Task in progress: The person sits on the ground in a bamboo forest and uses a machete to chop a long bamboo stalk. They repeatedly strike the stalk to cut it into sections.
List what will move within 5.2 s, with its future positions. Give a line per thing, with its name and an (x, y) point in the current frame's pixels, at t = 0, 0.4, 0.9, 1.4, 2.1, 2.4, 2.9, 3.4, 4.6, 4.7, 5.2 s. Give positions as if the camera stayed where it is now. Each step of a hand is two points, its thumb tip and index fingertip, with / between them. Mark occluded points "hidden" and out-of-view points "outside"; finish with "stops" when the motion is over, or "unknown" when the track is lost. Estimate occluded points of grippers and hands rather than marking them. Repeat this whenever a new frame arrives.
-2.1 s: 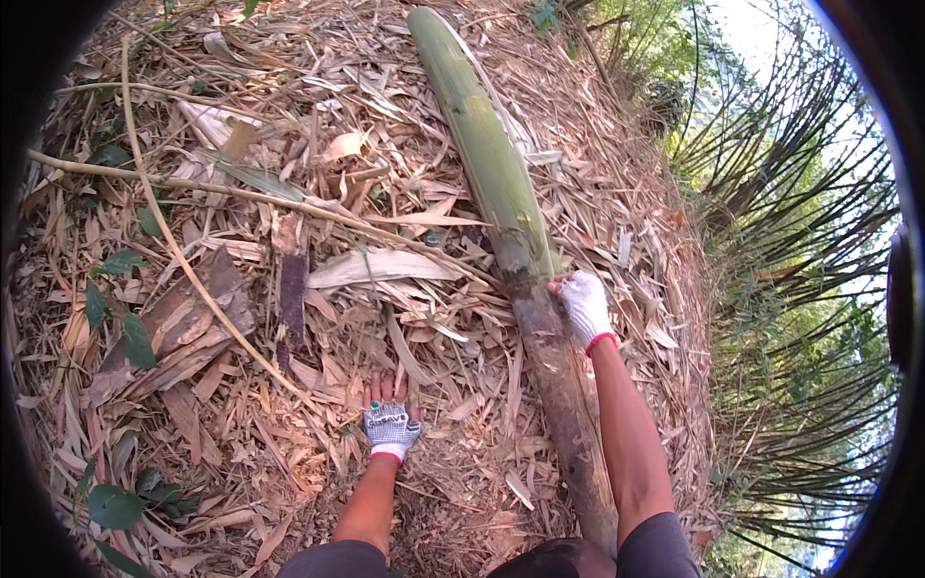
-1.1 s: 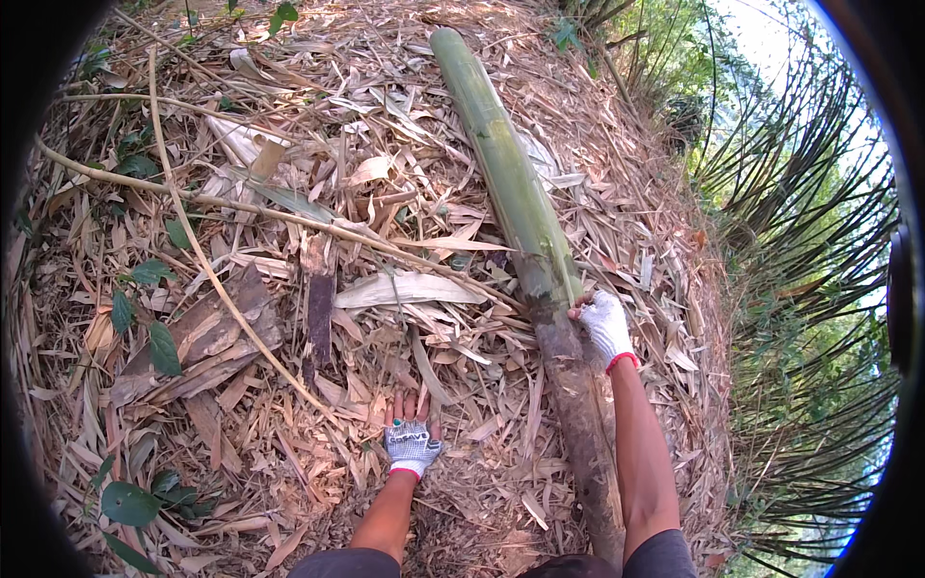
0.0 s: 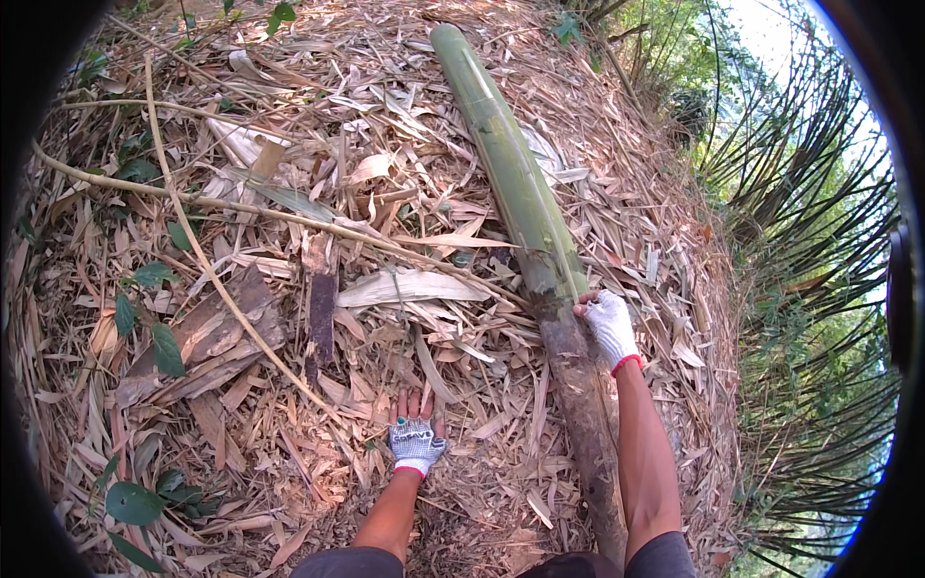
left hand: (442, 426)/(427, 393) (442, 426)/(426, 395) (440, 426)/(426, 394) (441, 426)/(425, 396) (439, 425)/(426, 394) (438, 425)/(426, 394) (438, 429)/(425, 399) (437, 436)/(422, 410) (504, 146)/(487, 129) (500, 147)/(484, 128) (496, 146)/(484, 124)
right hand: (575, 310)/(581, 303) (577, 309)/(581, 303) (578, 310)/(583, 303) (577, 308)/(582, 301) (576, 306)/(583, 305) (578, 303)/(590, 299) (576, 309)/(583, 285) (573, 321)/(571, 294) (567, 329)/(563, 296) stops

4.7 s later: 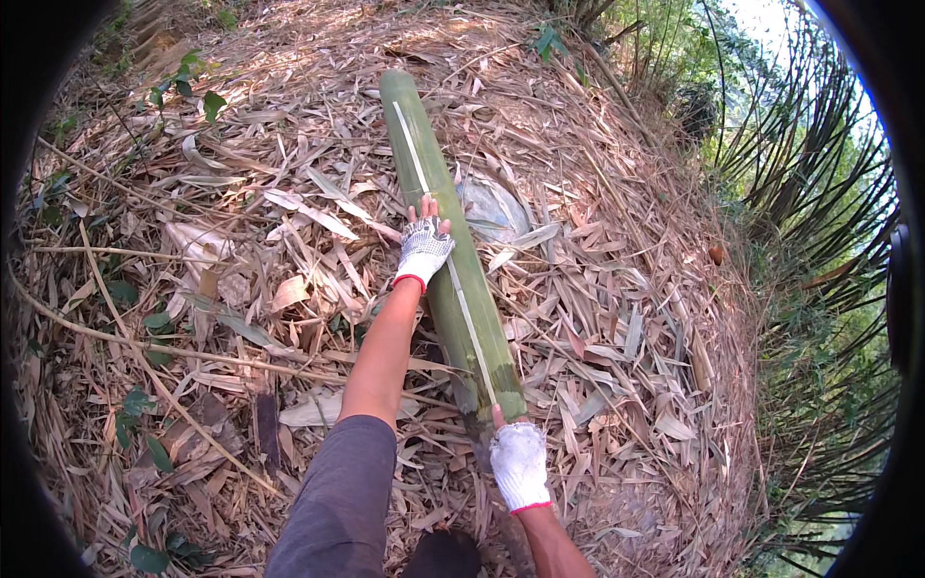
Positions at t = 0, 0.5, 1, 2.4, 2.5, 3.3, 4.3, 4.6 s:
thin pale bamboo strip: (448, 260) (449, 265) (453, 256) (464, 276) (460, 275) (457, 273) (467, 254) (433, 263)
left hand: (445, 224)/(429, 201) (442, 222)/(429, 197) (449, 195)/(421, 173) (462, 218)/(443, 197) (457, 216)/(437, 195) (459, 218)/(425, 195) (504, 416)/(504, 359) (466, 351)/(468, 308)
right hand: (501, 443)/(498, 407) (499, 445)/(494, 409) (501, 443)/(496, 409) (511, 443)/(507, 408) (508, 443)/(504, 407) (504, 440)/(500, 405) outside outside

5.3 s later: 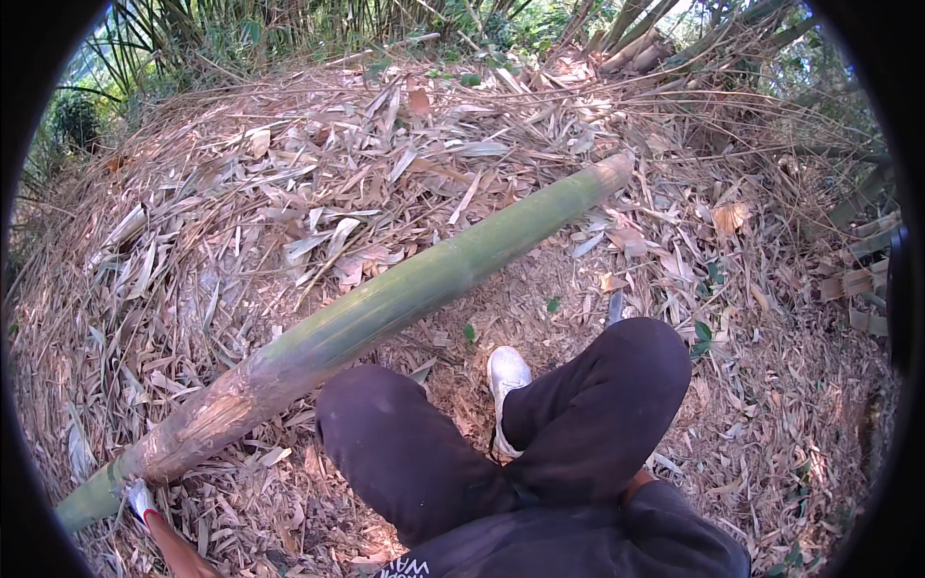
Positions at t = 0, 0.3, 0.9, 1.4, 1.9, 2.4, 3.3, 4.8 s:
long green bamboo stalk: (296, 361) (296, 361) (316, 345) (316, 346) (291, 366) (205, 412) (319, 345) (327, 334)
machete with wooden handle: (616, 308) (619, 309) (612, 261) (454, 280) (454, 269) (454, 258) (489, 282) (458, 304)
left hand: (141, 479)/(135, 474) (156, 474)/(157, 486) (317, 373)/(279, 338) (320, 389)/(281, 334) (322, 383)/(284, 333) (325, 343)/(300, 328) (294, 339)/(271, 339) (280, 340)/(266, 346)
right hand: (596, 402)/(602, 405) (605, 414)/(609, 418) (595, 348)/(598, 349) (492, 347)/(498, 342) (498, 346)/(506, 337) (495, 331)/(502, 325) (495, 359)/(505, 347) (480, 371)/(490, 361)

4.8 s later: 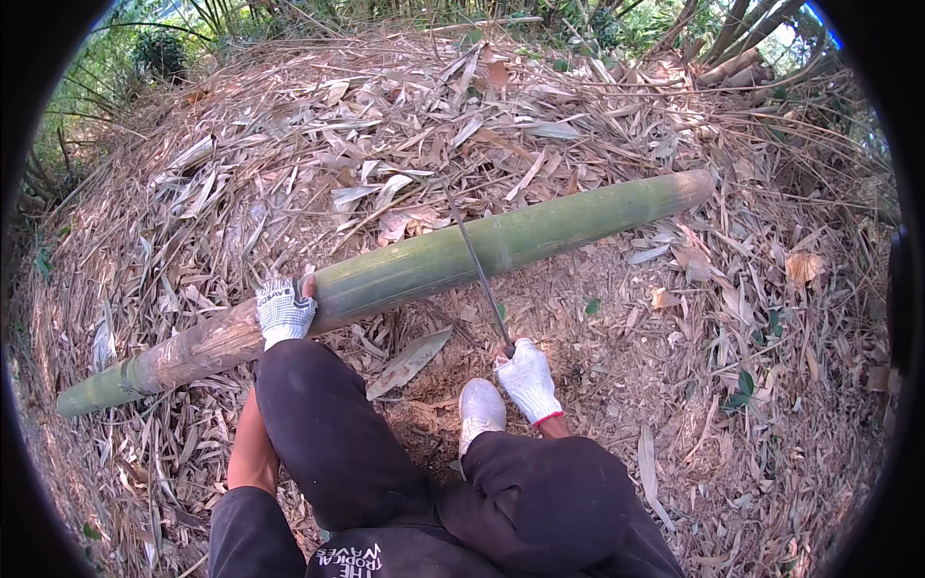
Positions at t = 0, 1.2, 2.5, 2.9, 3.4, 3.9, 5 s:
long green bamboo stalk: (354, 286) (371, 298) (362, 297) stops
machete with wooden handle: (484, 282) (513, 281) (549, 257) (559, 249) (535, 231) (516, 248) (499, 282)
left hand: (305, 283)/(293, 287) (312, 305)/(294, 291) (315, 304)/(295, 289) (318, 307)/(294, 290) (332, 320)/(297, 288) (337, 319)/(301, 287) (334, 341)/(304, 283)
right hand: (496, 357)/(511, 351) (520, 333)/(527, 342) (523, 328)/(522, 335) (526, 322)/(524, 337) (518, 327)/(519, 334) (507, 332)/(512, 341) (511, 331)/(518, 340)

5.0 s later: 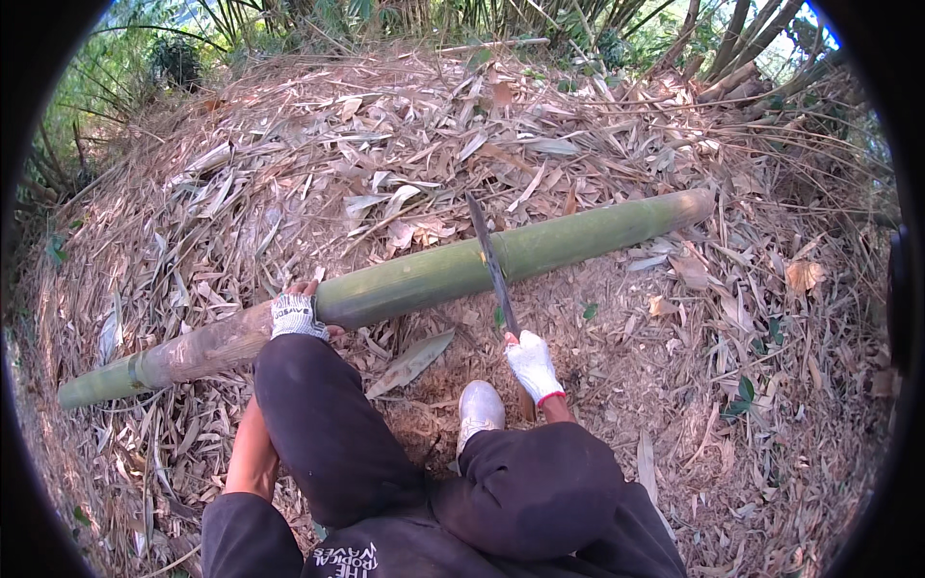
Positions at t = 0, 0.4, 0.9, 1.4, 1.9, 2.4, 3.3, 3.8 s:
machete with wooden handle: (499, 285) (518, 269) (511, 280) (511, 285) (494, 286) (494, 285) (579, 209) (554, 212)
right hand: (509, 332)/(516, 341) (511, 321)/(513, 334) (515, 327)/(523, 339) (513, 330)/(519, 341) (507, 336)/(516, 341) (505, 343)/(515, 349) (529, 298)/(519, 311) (521, 305)/(520, 321)

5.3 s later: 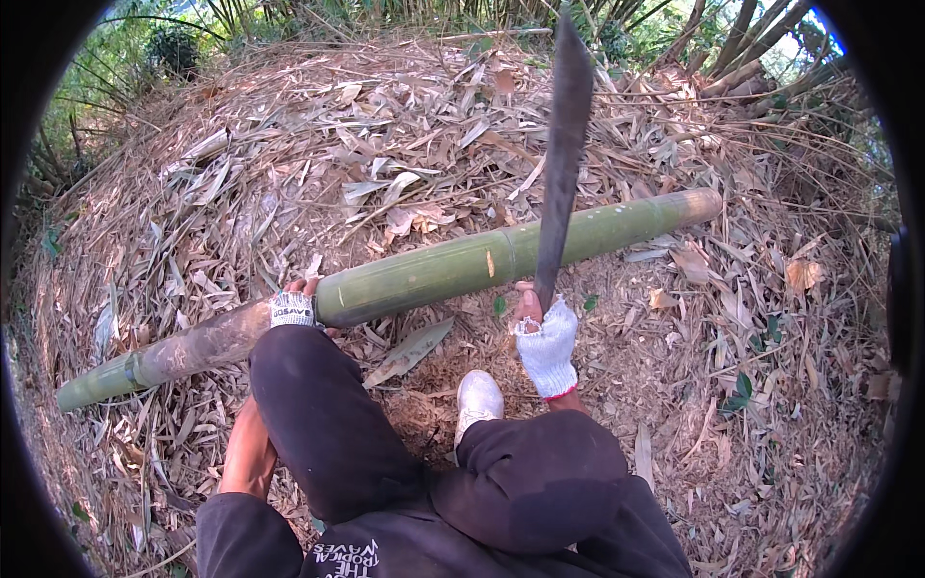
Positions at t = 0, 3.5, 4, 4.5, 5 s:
machete with wooden handle: (558, 202) (489, 278) (499, 285) (500, 291) (510, 280)
right hand: (516, 296)/(513, 302) (495, 326)/(506, 338) (510, 336)/(519, 344) (508, 341)/(518, 349) (519, 335)/(527, 342)

